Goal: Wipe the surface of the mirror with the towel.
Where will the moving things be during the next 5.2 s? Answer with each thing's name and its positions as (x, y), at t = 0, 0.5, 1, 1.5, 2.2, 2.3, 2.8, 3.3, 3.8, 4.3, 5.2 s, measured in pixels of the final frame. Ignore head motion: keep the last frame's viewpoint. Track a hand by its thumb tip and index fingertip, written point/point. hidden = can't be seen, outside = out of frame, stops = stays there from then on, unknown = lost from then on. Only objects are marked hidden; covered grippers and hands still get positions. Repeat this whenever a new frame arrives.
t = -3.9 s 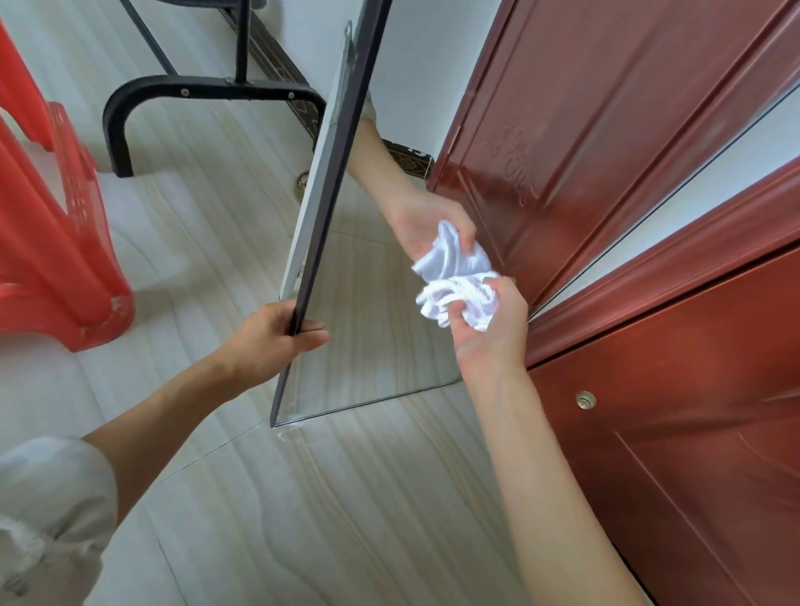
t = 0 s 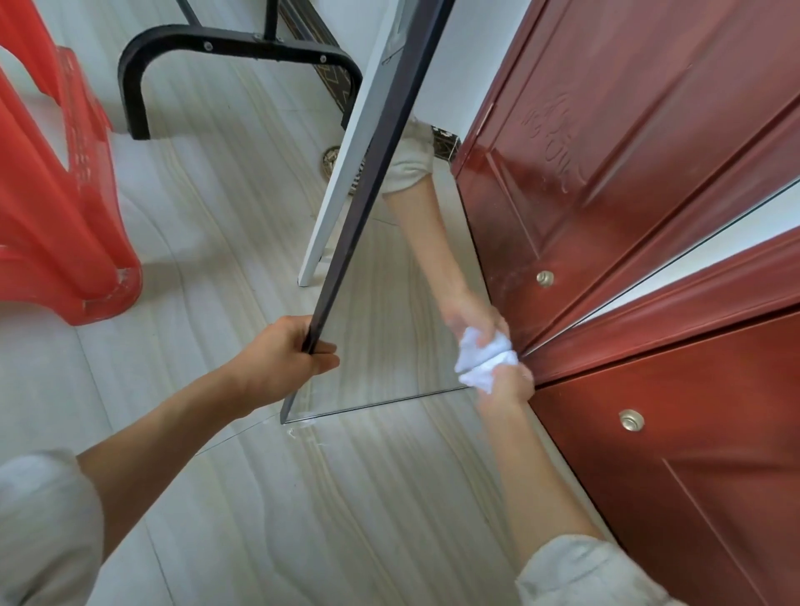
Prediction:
white towel: (488, 371) (362, 404) (530, 353) (439, 398) (522, 362) (540, 351) (516, 331) (602, 308) (494, 292) (595, 277) (644, 267)
left hand: (337, 356)/(329, 348) (335, 357)/(325, 355) (332, 355)/(321, 353) (337, 368)/(334, 354) (320, 376)/(296, 358) (318, 376)/(296, 356) (335, 358)/(330, 349) (353, 342)/(337, 337) (364, 302)/(351, 294) (391, 174)/(394, 243) outside/(410, 157)
right hand: (502, 369)/(501, 359) (375, 406)/(374, 394) (532, 369)/(546, 354) (472, 369)/(433, 401) (524, 355)/(524, 360) (555, 343)/(557, 339) (510, 347)/(526, 333) (610, 304)/(622, 295) (486, 312)/(505, 283) (605, 266)/(604, 267) (659, 259)/(644, 257)

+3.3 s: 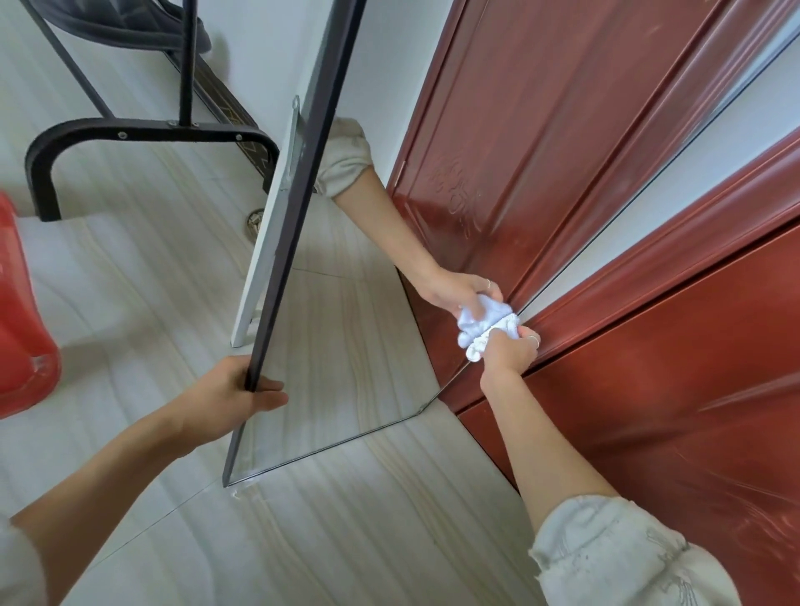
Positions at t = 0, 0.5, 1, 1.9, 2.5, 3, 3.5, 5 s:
white towel: (494, 336) (394, 341) (473, 318) (513, 302) (362, 273) (413, 233) (534, 187) (539, 276)
left hand: (285, 397)/(269, 395) (288, 365)/(276, 360) (286, 288)/(306, 316) (310, 191)/(306, 262) (307, 139)/(376, 197) (325, 124)/(351, 190) (295, 2)/(337, 24) outside
right hand: (500, 332)/(506, 324) (392, 357)/(401, 334) (477, 309)/(479, 309) (521, 296)/(513, 294) (362, 284)/(370, 246) (404, 251)/(420, 207) (542, 187)/(560, 157) (559, 266)/(555, 269)

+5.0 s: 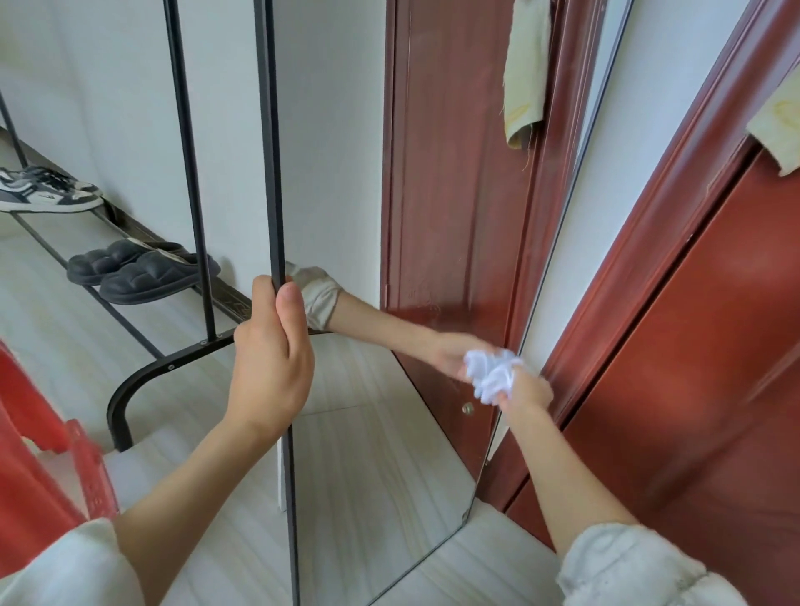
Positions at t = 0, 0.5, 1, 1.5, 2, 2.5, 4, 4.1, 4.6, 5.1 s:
white towel: (501, 377) (519, 330) (512, 361) (462, 280) (476, 245) (554, 241) (573, 186) (569, 164) (343, 84) (433, 20)
left hand: (282, 278)/(292, 310) (280, 282)/(293, 307) (292, 279)/(299, 313) (293, 278)/(301, 305) (272, 124)/(304, 202) (281, 53)/(287, 110) (284, 17)/(287, 72) (280, 16)/(287, 71) (262, 5)/(343, 83) outside
right hand: (511, 367)/(513, 366) (525, 331)/(529, 332) (517, 364)/(521, 357) (461, 268)/(461, 253) (472, 236)/(480, 215) (564, 225)/(561, 222) (588, 169)/(598, 174) (581, 149)/(587, 154) (329, 102)/(327, 41) (421, 14)/outside

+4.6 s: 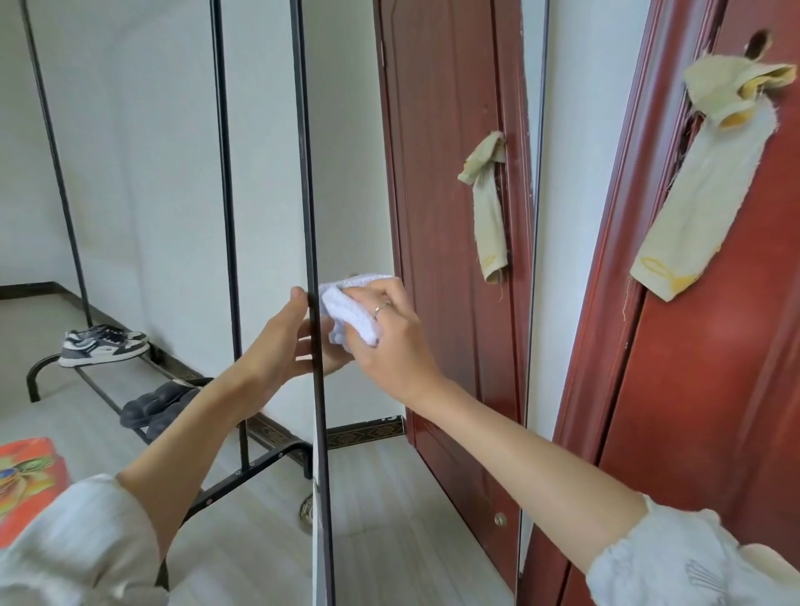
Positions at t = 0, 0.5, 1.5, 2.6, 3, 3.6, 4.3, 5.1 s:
white towel: (351, 314) (399, 267) (482, 200) (490, 169) (541, 193) (381, 116) (349, 167) (438, 189)
left hand: (306, 287)/(351, 310) (324, 220)/(316, 271) (302, 150)/(303, 170) (308, 107)/(306, 143) (299, 74)/(300, 113) (296, 83)/(300, 117) (286, 130)/(327, 166) (310, 186)/(315, 200)
right hand: (344, 326)/(340, 292) (392, 266)/(384, 241) (482, 187)/(487, 175) (487, 152)/(489, 143) (548, 182)/(552, 180) (375, 94)/(377, 76) (336, 153)/(322, 136) (448, 197)/(432, 173)

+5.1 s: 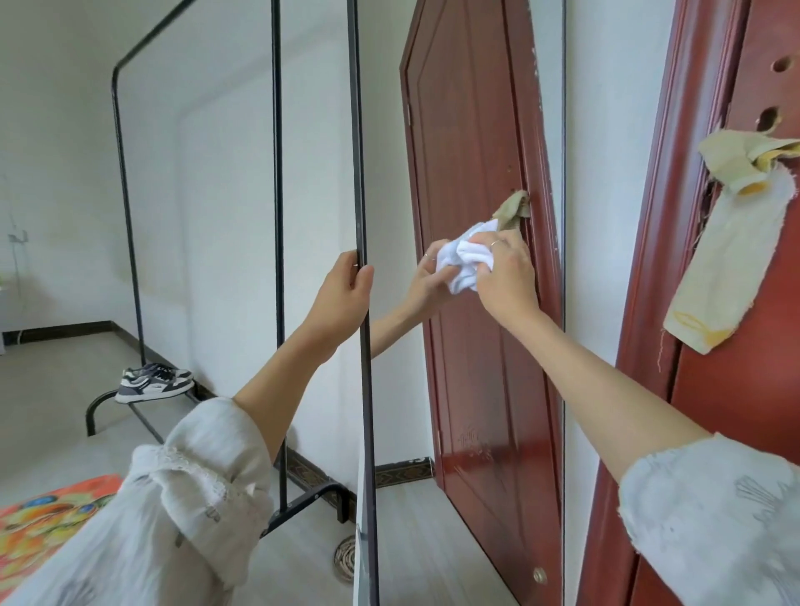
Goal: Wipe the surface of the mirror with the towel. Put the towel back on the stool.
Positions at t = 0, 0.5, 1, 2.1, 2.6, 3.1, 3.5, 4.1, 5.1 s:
white towel: (474, 256) (430, 414) (443, 242) (395, 18) (537, 67) (558, 220) (552, 180) outside (172, 127)
left hand: (365, 263)/(369, 274) (364, 273)/(382, 277) (354, 192)/(363, 221) outside outside outside outside outside outside
right hand: (483, 263)/(467, 242) (426, 409)/(408, 412) (443, 233)/(425, 216) outside (537, 21)/(539, 21) (567, 179)/(559, 176) (558, 129)/(563, 145) outside outside

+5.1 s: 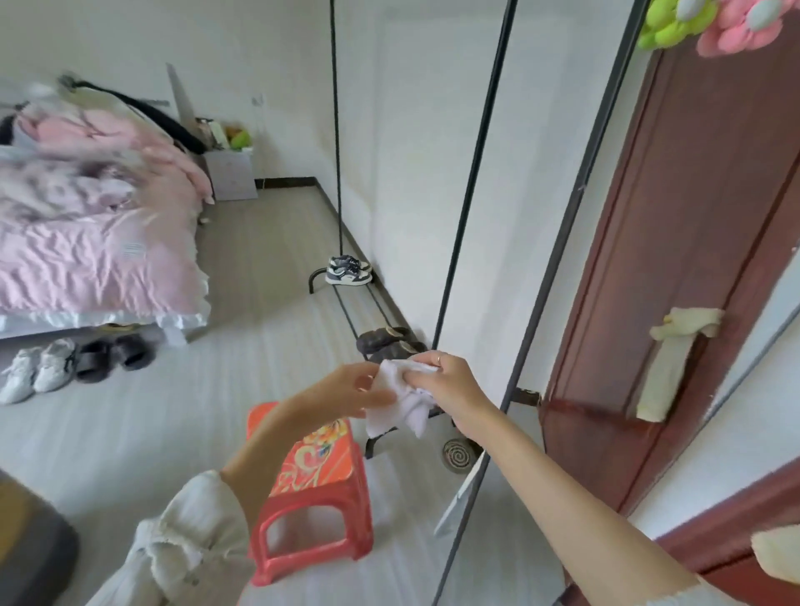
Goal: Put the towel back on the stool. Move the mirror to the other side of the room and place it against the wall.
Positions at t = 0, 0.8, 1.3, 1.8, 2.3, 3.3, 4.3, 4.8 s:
white towel: (400, 396) (284, 446) (292, 466) (284, 456) (284, 456) hidden hidden hidden
black-framed standing mirror: (638, 356) (638, 356) (638, 356) (638, 356) (638, 356) (650, 291) (646, 411) outside
left hand: (398, 397)/(398, 389) (277, 423)/(274, 432) (277, 452)/(269, 455) (342, 389)/(349, 390) (454, 381)/(463, 387) (590, 212)/(589, 234) (760, 314)/(711, 303) (724, 334)/(732, 338)
right hand: (404, 377)/(401, 373) (336, 412)/(331, 415) (348, 433)/(343, 435) (378, 420)/(375, 427) (510, 445)/(507, 453) (783, 272)/(769, 279) (604, 410)/(656, 366) outside

